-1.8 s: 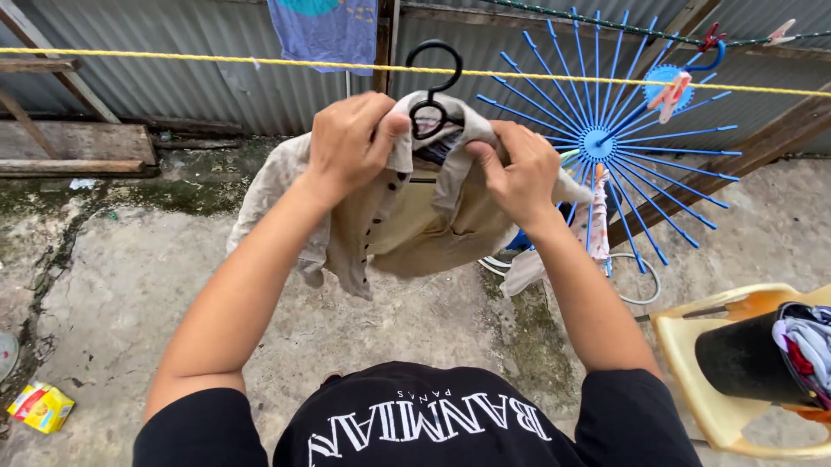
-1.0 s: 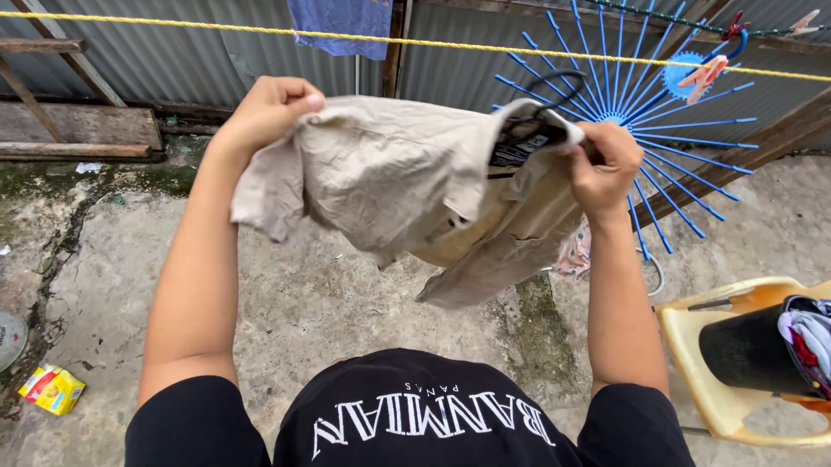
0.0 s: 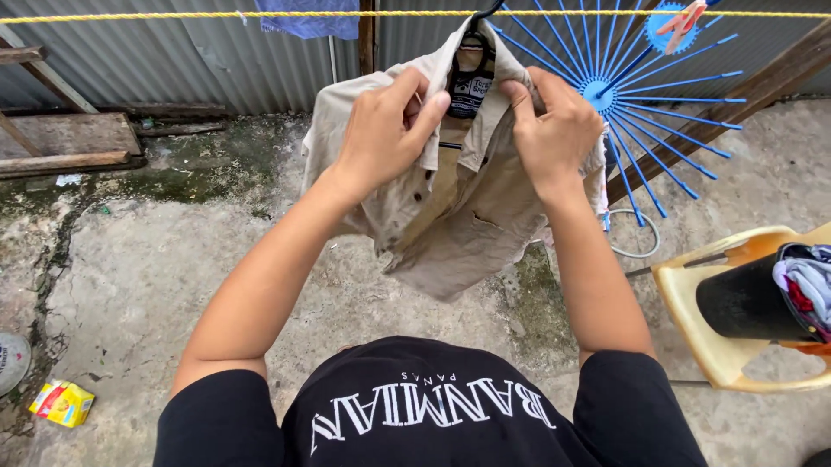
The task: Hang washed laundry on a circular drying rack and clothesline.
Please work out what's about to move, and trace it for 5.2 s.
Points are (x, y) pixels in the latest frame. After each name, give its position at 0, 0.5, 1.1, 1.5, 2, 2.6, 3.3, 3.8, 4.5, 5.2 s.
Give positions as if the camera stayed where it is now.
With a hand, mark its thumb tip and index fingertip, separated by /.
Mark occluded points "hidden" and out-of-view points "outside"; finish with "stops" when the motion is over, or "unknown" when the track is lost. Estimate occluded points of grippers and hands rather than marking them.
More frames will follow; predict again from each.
beige button-up shirt: (448, 182) (445, 210) (409, 178) (402, 178) (432, 189) (429, 193) (432, 202) (435, 205) stops
black plastic hanger: (471, 54) (437, 136) (445, 154) stops
left hand: (434, 96)/(421, 99) (414, 187)/(411, 171) (396, 180)/(392, 172) (396, 177)/(390, 169) (418, 174)/(418, 172) (434, 187)/(432, 183) (433, 188)/(432, 183) (433, 191)/(432, 186) (440, 188)/(428, 193) (427, 194)/(425, 185)
right hand: (509, 83)/(525, 74) (464, 146)/(472, 138) (427, 192)/(438, 188) (412, 185)/(425, 180) (448, 185)/(445, 178) (450, 182)/(447, 178) (442, 191)/(445, 184) (448, 195)/(448, 189) (435, 191)/(439, 187) (438, 188)/(435, 189)

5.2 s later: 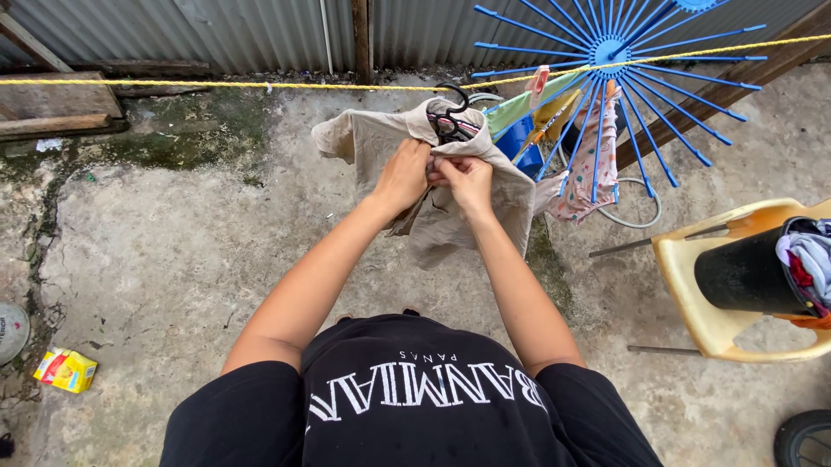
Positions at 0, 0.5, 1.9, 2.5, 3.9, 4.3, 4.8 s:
beige button-up shirt: (439, 175) (432, 168) (437, 169) (451, 173) (425, 185) (433, 184) (436, 181)
left hand: (426, 165)/(425, 155) (428, 161)/(427, 153) (421, 176)/(420, 166) (438, 168)/(436, 168) (402, 206)/(399, 203) (409, 206)/(406, 205) (412, 205)/(414, 202)
right hand: (439, 159)/(435, 160) (440, 156)/(436, 160) (437, 181)/(442, 184) (455, 186)/(458, 179) (414, 207)/(418, 212) (417, 209)/(416, 210) (423, 211)/(422, 210)

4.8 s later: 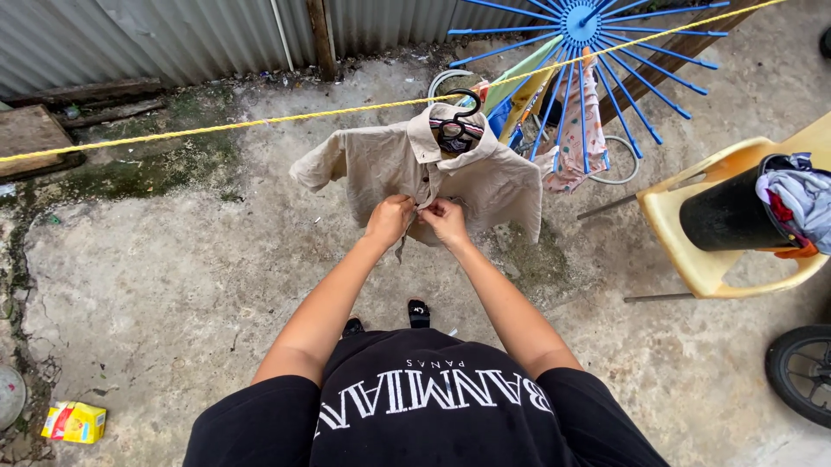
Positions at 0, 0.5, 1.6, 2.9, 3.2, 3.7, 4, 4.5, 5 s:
beige button-up shirt: (431, 178) (430, 175) (429, 175) (419, 162) (418, 165) (409, 163) (430, 160) (407, 173) (401, 163)
black plastic hanger: (452, 128) (452, 128) (452, 128) (454, 108) (452, 108) (439, 112) (441, 98) (443, 117) (451, 92)
left hand: (411, 207)/(413, 203) (422, 209)/(417, 203) (418, 213)/(415, 207) (335, 134)/(324, 115) (343, 144)/(335, 116) (337, 127)/(329, 127) (340, 124)/(327, 123) (341, 137)/(342, 126) (309, 143)/(298, 133)
right hand: (421, 210)/(421, 209) (422, 208)/(427, 206) (426, 211)/(423, 214) (500, 131)/(503, 130) (507, 137)/(511, 114) (497, 160)/(505, 137) (546, 128)/(534, 122) (495, 140)/(484, 118) (501, 121)/(497, 107)

